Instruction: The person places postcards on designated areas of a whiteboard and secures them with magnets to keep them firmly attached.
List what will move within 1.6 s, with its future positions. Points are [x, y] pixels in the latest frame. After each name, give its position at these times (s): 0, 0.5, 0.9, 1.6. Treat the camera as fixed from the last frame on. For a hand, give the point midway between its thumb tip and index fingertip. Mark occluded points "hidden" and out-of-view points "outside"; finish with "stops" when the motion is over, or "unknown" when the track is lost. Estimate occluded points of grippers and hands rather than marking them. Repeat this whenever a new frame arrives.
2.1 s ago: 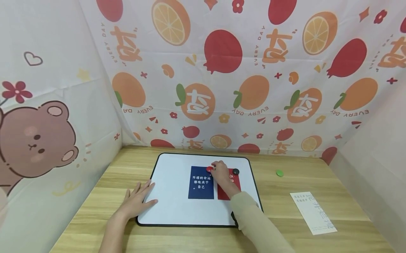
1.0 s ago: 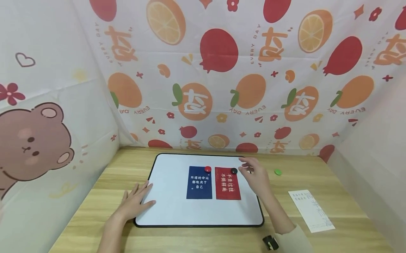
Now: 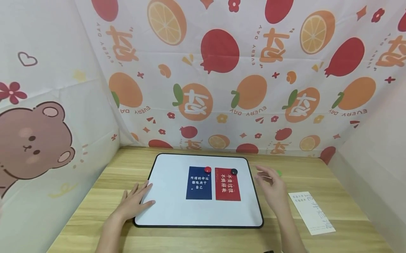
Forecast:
right hand: [246, 172] [260, 171] [268, 171] [287, 172]

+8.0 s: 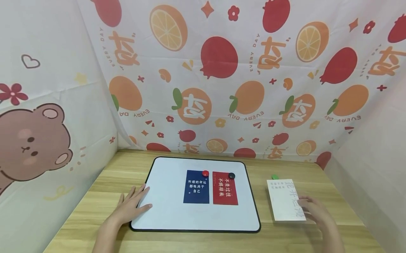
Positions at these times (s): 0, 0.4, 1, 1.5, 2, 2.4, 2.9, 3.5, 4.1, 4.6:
white postcard: [286, 200] [282, 197] [268, 193] [261, 192] [254, 189] [246, 188] [237, 187] [230, 185] [224, 185] [218, 185]
right hand: [288, 201] [284, 199] [270, 196] [262, 195] [255, 192] [248, 191] [240, 189] [231, 187] [226, 187] [219, 187]

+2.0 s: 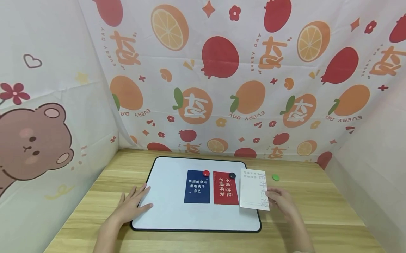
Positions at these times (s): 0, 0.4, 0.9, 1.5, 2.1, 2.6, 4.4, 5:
white postcard: [254, 189] [246, 188] [238, 187] [230, 185] [224, 184] [219, 185] [197, 178] [194, 179]
right hand: [255, 191] [249, 190] [240, 189] [232, 187] [227, 186] [220, 186] [198, 177] [196, 178]

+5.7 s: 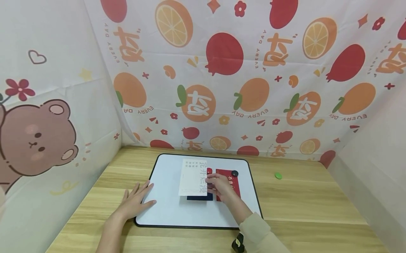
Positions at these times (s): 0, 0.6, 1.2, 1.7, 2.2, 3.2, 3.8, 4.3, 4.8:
white postcard: [193, 177] [188, 178] [186, 179] [182, 181] [179, 182] [175, 183] stops
right hand: [195, 178] [189, 178] [187, 179] [183, 180] [179, 182] [175, 182] stops

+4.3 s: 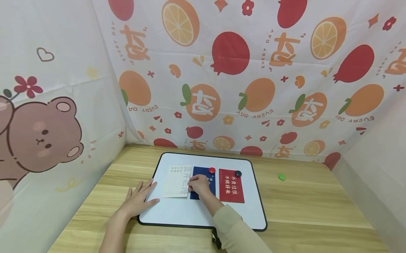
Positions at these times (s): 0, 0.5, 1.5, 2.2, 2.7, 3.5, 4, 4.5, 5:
right hand: [177, 182] [178, 182] [185, 176] [201, 170] [215, 170] [239, 172] [253, 174] [268, 179] [274, 179]

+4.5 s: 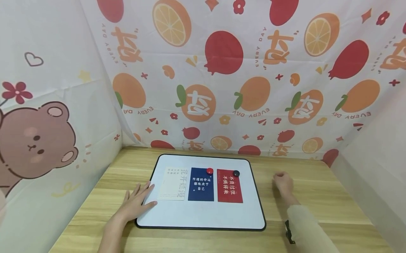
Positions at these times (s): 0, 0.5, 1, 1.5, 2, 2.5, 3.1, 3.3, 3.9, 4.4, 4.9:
green round magnet: [280, 175] [280, 175] [280, 175] [279, 175] [280, 175] [280, 176] [278, 176] [277, 175] [270, 172] [261, 169] [254, 170]
right hand: [266, 178] [273, 178] [271, 177] [271, 177] [272, 178] [272, 178] [269, 178] [267, 177] [260, 173] [250, 170] [244, 171]

